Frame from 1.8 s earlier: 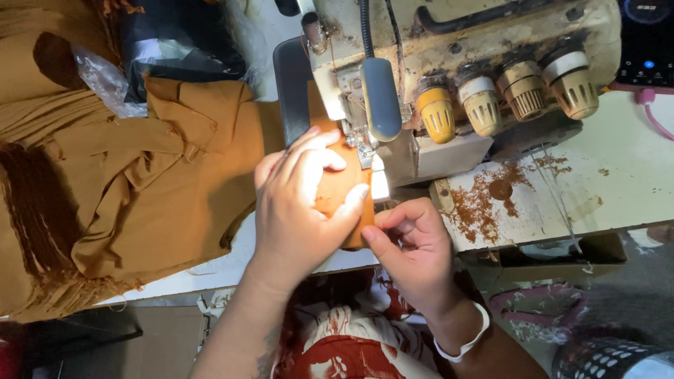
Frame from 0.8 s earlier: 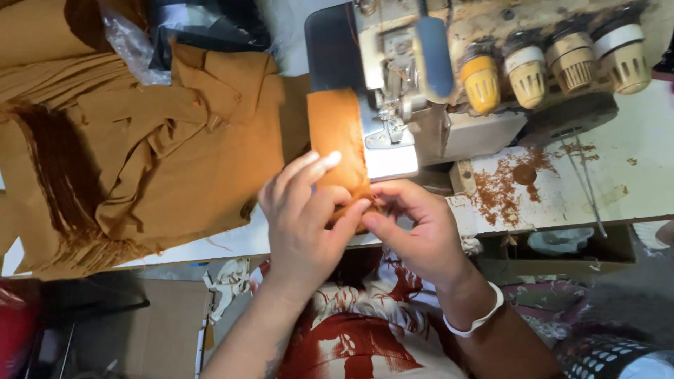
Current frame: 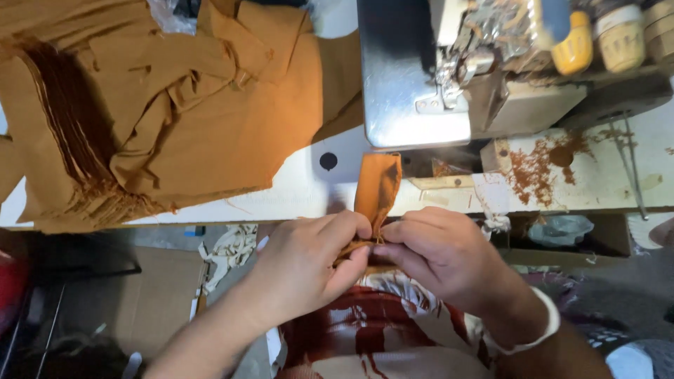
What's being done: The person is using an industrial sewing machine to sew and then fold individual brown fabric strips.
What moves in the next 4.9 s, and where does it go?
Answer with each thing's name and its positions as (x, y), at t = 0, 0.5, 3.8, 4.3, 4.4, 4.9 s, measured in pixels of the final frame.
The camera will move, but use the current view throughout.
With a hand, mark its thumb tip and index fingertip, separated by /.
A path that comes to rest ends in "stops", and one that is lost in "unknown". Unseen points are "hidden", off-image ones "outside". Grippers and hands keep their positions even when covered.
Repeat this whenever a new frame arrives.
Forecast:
brown fabric strip: (374, 216) (367, 337) hidden hidden hidden (373, 253)
left hand: (364, 251)/(360, 241) (358, 317)/(344, 324) unknown
right hand: (378, 252)/(387, 249) (370, 321)/(383, 328) unknown

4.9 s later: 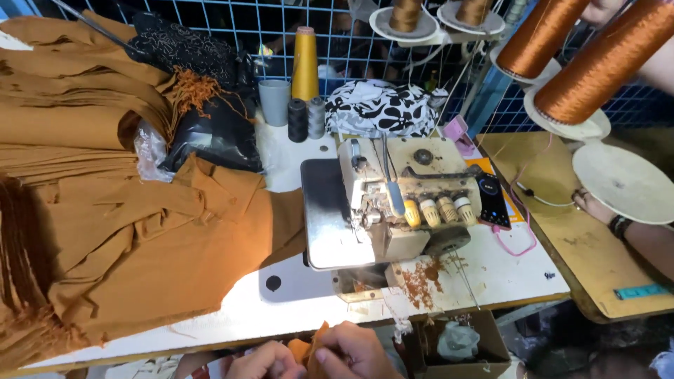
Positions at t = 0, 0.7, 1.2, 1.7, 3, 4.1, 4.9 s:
brown fabric strip: (311, 353) (303, 347) (297, 321) (300, 345) (225, 289) (280, 321) (285, 316)
left hand: (301, 367)/(286, 378) (273, 354)/(282, 366) (261, 344)/(263, 314) (270, 376)/(244, 308) (176, 260)/(180, 247) (211, 332)/(212, 327) (223, 297)/(219, 293)
right hand: (320, 353)/(318, 355) (328, 353)/(324, 354) (348, 320)/(349, 326) (336, 319)/(325, 341) (326, 296)/(324, 290) (349, 324)/(344, 318) (350, 314)/(339, 297)

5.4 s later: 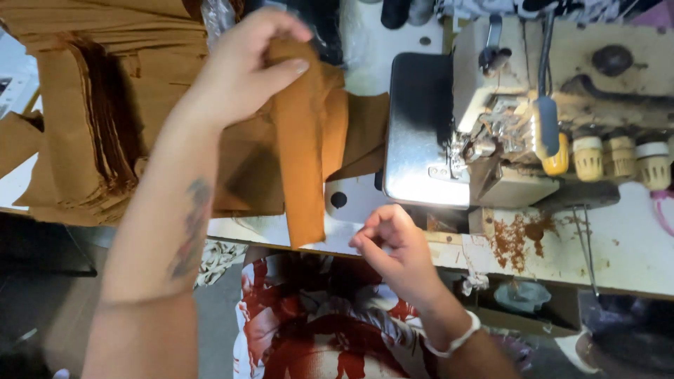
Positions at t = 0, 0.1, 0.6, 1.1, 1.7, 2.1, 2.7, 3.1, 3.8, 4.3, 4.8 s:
brown fabric strip: (300, 142) (314, 129) (311, 143) stops
brown fabric strip: hidden hidden hidden (88, 111) (105, 104) (399, 258) (415, 239) (423, 239) (428, 231) (427, 237) (421, 213)
left hand: (295, 67)/(304, 40) (320, 52)/(333, 24) (274, 40)/(279, 5) (59, 70)/(47, 85) (115, 107)/(89, 78) (425, 212)/(430, 207) (426, 211)/(451, 192) (426, 226)/(472, 192) (451, 241)/(465, 193) (456, 240)/(458, 202) (453, 252)/(459, 236)
right hand: (356, 236)/(366, 233) (344, 222)/(348, 212) (335, 223)/(336, 205) (326, 224)/(329, 204) (324, 238)/(325, 202) (411, 271)/(405, 263) (417, 269)/(404, 249) (421, 267)/(409, 252) (445, 260)/(427, 264) (447, 254)/(429, 258) (444, 254)/(424, 257)

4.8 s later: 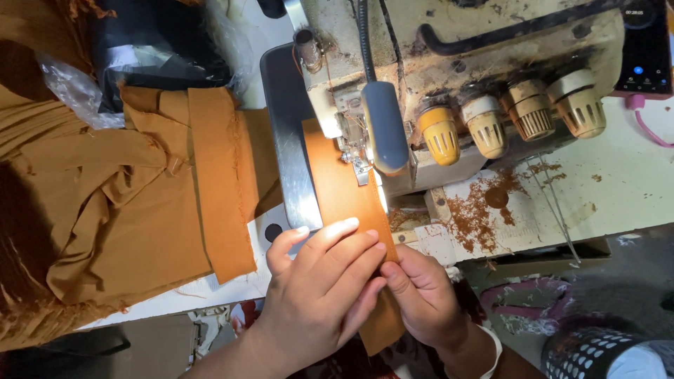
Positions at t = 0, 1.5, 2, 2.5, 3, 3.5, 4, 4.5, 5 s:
brown fabric strip: (356, 221) (325, 141) (298, 91) (291, 108) stops
brown fabric strip: hidden hidden hidden hidden (17, 225) outside outside (347, 342) (350, 275)
left hand: (377, 277)/(382, 253) (344, 182)/(339, 166) (322, 140)/(314, 121) (39, 220)/(20, 208) outside outside outside outside (342, 201)/(322, 173)
right hand: (388, 266)/(370, 274) (383, 224)/(366, 231) (389, 236)/(375, 239) (395, 232)/(389, 227) (380, 229)/(378, 224) (372, 234)/(373, 221) (338, 278)/(331, 244) (347, 373)/(339, 313) (352, 311)/(351, 318)

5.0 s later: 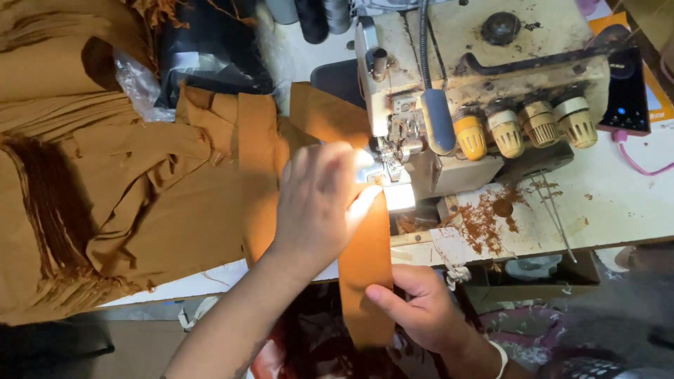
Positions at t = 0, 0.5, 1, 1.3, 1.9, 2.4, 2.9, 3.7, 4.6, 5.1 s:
brown fabric strip: (366, 263) (385, 249) (394, 238) (393, 237) (383, 202) (372, 161) (355, 114) (328, 128) stops
brown fabric strip: hidden hidden hidden hidden hidden hidden hidden (28, 225) (378, 283) (393, 251)
left hand: (375, 188)/(361, 163) (393, 233)/(409, 189) (410, 247)/(416, 195) (398, 243)/(406, 206) (408, 267)/(415, 245) (396, 228)/(397, 215) (376, 156)/(376, 155) (7, 180)/outside (343, 286)/(341, 280) (378, 222)/(396, 203)
right hand: (372, 288)/(369, 297) (386, 282)/(378, 291) (411, 273)/(396, 286) (414, 270)/(397, 279) (413, 263)/(403, 276) (411, 236)/(398, 251) (410, 227)/(394, 232) (407, 238)/(400, 236) (336, 319)/(342, 313) (397, 272)/(386, 283)

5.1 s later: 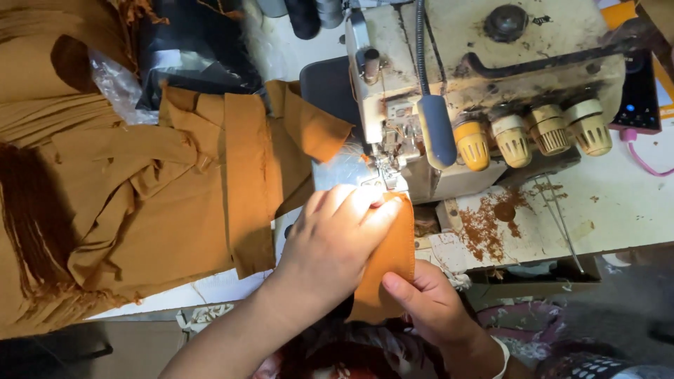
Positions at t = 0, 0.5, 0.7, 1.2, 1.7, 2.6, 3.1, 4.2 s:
brown fabric strip: (385, 256) (392, 244) (392, 242) (382, 226) (371, 200) (334, 107) (319, 125) (319, 125)
left hand: (367, 229)/(387, 208) (401, 261)/(404, 204) (412, 265)/(403, 201) (416, 276)/(408, 228) (407, 275)/(414, 247) (355, 164)/(353, 151) outside outside
right hand: (389, 279)/(378, 290) (404, 275)/(390, 282) (407, 271)/(389, 281) (407, 268)/(392, 277) (408, 263)/(393, 269) (412, 244)/(395, 240) (402, 252)/(395, 242) (384, 252)/(382, 230)

